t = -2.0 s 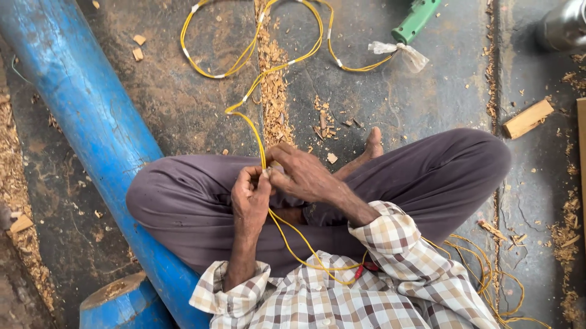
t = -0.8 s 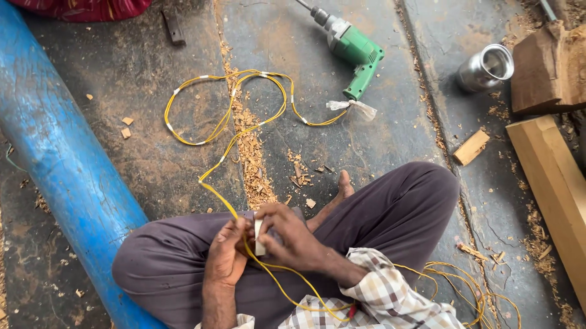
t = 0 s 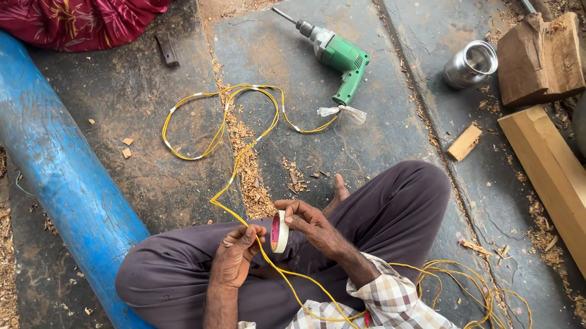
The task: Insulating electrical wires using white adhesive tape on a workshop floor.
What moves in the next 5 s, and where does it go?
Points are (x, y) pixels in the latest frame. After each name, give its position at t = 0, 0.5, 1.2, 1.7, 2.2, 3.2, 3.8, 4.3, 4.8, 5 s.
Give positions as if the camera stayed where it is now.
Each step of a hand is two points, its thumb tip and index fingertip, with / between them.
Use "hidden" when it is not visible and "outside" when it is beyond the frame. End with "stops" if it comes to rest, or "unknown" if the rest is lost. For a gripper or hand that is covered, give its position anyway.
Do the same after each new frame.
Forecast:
white adhesive tape roll: (279, 231) (271, 237) (280, 243) (262, 230) (284, 211) (271, 263) (265, 228) (253, 219) (252, 223) (254, 225)
yellow electrical wire: (244, 222) (252, 217) (249, 225) (232, 221) (219, 223) (189, 215) (199, 221) (224, 215) (246, 220) (252, 222)
left hand: (251, 233)/(255, 231) (272, 231)/(267, 219) (265, 234)/(265, 231) (245, 226)/(247, 224) (227, 217)/(242, 215) (186, 213)/(202, 196) (189, 219)/(206, 200) (219, 223)/(222, 219) (239, 231)/(226, 224) (246, 234)/(240, 228)
right hand: (289, 217)/(286, 221) (272, 223)/(270, 220) (276, 232)/(278, 224) (260, 241)/(259, 219) (280, 232)/(275, 228) (278, 265)/(289, 279) (274, 229)/(266, 225) (262, 220)/(255, 213) (266, 224)/(260, 217) (270, 223)/(262, 219)

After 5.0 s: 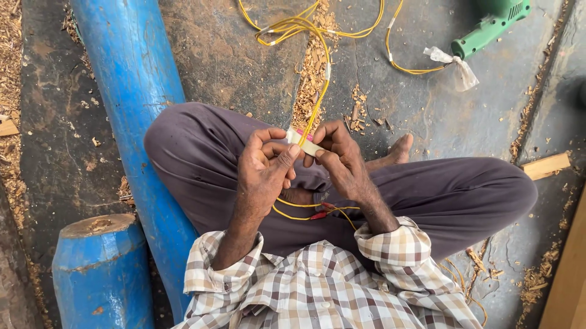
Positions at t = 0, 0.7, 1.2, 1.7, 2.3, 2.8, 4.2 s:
white adhesive tape roll: (304, 142) (307, 128) (316, 140) (334, 127) (321, 146) (308, 154) (292, 127)
yellow electrical wire: (304, 137) (315, 149) (315, 157) (315, 158) (310, 148) (312, 151) (337, 77)
left hand: (294, 149)/(283, 135) (306, 164)/(305, 163) (310, 170)/(302, 166) (310, 169)/(304, 166) (302, 160)/(298, 151) (303, 162)/(291, 138) (294, 156)/(284, 154)
right hand: (323, 150)/(316, 140) (327, 138)/(310, 144) (330, 143)/(317, 146) (336, 142)/(322, 145) (328, 160)/(319, 154) (324, 175)/(327, 167) (279, 90)/(268, 84)

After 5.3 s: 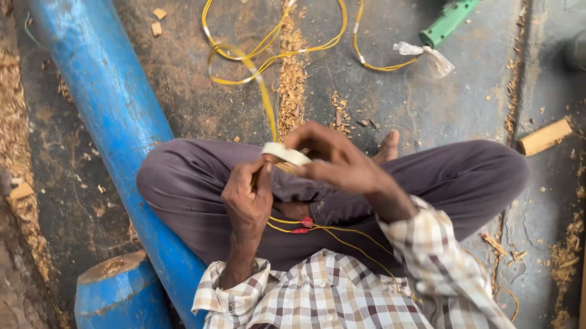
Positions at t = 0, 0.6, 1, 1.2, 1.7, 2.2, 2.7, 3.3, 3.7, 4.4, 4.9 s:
white adhesive tape roll: (287, 157) (273, 152) (263, 149) (281, 151) (285, 163) (291, 167) (295, 171) (283, 178) (291, 174) (305, 201) (317, 200)
yellow electrical wire: (273, 133) (267, 91) (260, 135) (263, 141) (264, 145) (267, 145) (258, 142) (249, 140) (256, 139) (279, 141) (278, 151)
left hand: (267, 166)/(261, 161) (267, 167)/(261, 163) (260, 158)/(257, 146) (265, 158)/(262, 148) (271, 156)/(267, 154) (274, 155)/(269, 154) (267, 152)/(263, 149) (257, 148)/(253, 144) (259, 142)/(259, 140) (275, 149)/(281, 133) (277, 151)/(278, 142)
right hand: (301, 165)/(292, 143) (198, 142)/(230, 124) (275, 161)/(269, 147) (276, 172)/(275, 156) (280, 173)/(276, 147) (276, 162)/(281, 153) (275, 155)/(281, 151) (271, 155)/(274, 149) (289, 173)/(290, 161) (285, 173)/(285, 183) (299, 174)/(293, 184)

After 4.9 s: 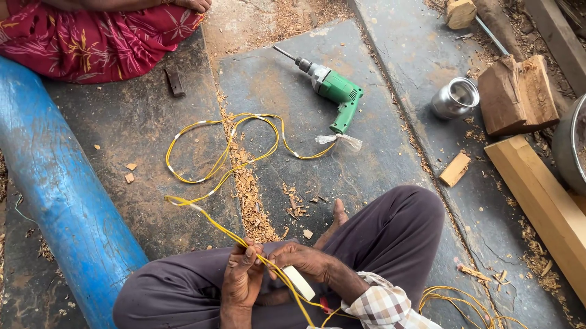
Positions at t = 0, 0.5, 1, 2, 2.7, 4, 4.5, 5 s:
white adhesive tape roll: (298, 282) (294, 282) (298, 286) (303, 291) (309, 296) (302, 300) (301, 278) (305, 289)
yellow electrical wire: (252, 251) (252, 245) (247, 253) (210, 232) (243, 259) (255, 262) (266, 261) (273, 271)
left hand: (251, 253)/(250, 245) (253, 247)/(252, 239) (250, 258)/(248, 250) (148, 203)/(149, 198) (255, 263)/(265, 254) (264, 263)/(267, 255) (277, 274)/(277, 270) (284, 282)/(282, 274)
right hand: (274, 265)/(273, 276) (267, 261)/(270, 275) (269, 268)/(271, 281) (270, 281)/(279, 281) (285, 276)/(284, 280) (286, 273)/(286, 279) (280, 287)/(279, 259) (290, 286)/(287, 275)

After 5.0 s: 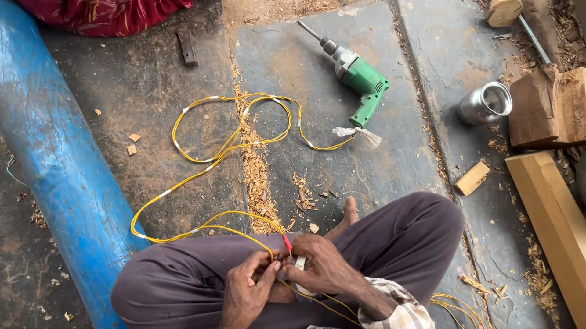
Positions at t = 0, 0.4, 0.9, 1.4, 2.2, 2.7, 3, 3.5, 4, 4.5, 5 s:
white adhesive tape roll: (301, 274) (305, 273) (310, 293) (290, 286) (329, 270) (332, 254) (339, 243) (315, 269) (313, 298) (320, 302) (325, 305)
yellow electrical wire: (269, 251) (268, 255) (267, 261) (258, 244) (246, 231) (242, 254) (245, 254) (260, 262) (278, 264) (286, 267) (290, 266)
red tape scrap: hidden hidden hidden (271, 261) (301, 239) (319, 226) (297, 223) stops
left hand: (279, 263)/(276, 254) (276, 267)/(277, 258) (274, 276)/(277, 269) (267, 257)/(267, 251) (251, 263)/(257, 245) (251, 257)/(256, 241) (252, 260)/(257, 247) (274, 266)/(271, 249) (279, 270)/(285, 254) (286, 275)/(291, 265) (292, 275)/(298, 267)
right hand: (286, 270)/(284, 257) (281, 277)/(291, 268) (283, 284)/(292, 283) (284, 253)/(286, 265) (311, 247)/(305, 245) (313, 234)/(320, 229) (322, 221)/(329, 217) (296, 246)/(303, 251) (291, 279)/(289, 274) (303, 272)/(298, 290) (304, 278)/(307, 296)

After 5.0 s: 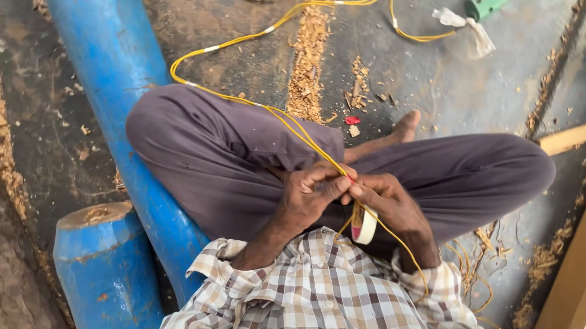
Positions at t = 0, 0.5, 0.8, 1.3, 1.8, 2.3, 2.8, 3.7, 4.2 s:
white adhesive tape roll: (363, 223) (370, 188) (350, 160) (342, 158) (344, 152) (350, 154) (333, 153) (345, 155) (350, 154)
yellow electrical wire: (341, 170) (333, 164) (333, 155) stops
left hand: (343, 182)/(351, 175) (330, 174)/(343, 168) (325, 169)/(330, 154) (325, 166)/(327, 163) (330, 170)/(326, 161) (334, 172)/(330, 164) (323, 167)/(321, 163) (321, 162)/(323, 159) (322, 161)/(324, 153)
right hand: (353, 189)/(344, 204) (387, 173)/(375, 164) (359, 175)/(363, 163) (342, 174)/(349, 161) (339, 170)/(346, 158) (340, 175)/(344, 159) (338, 174)/(341, 165) (353, 163)/(356, 159) (354, 161)/(359, 157)

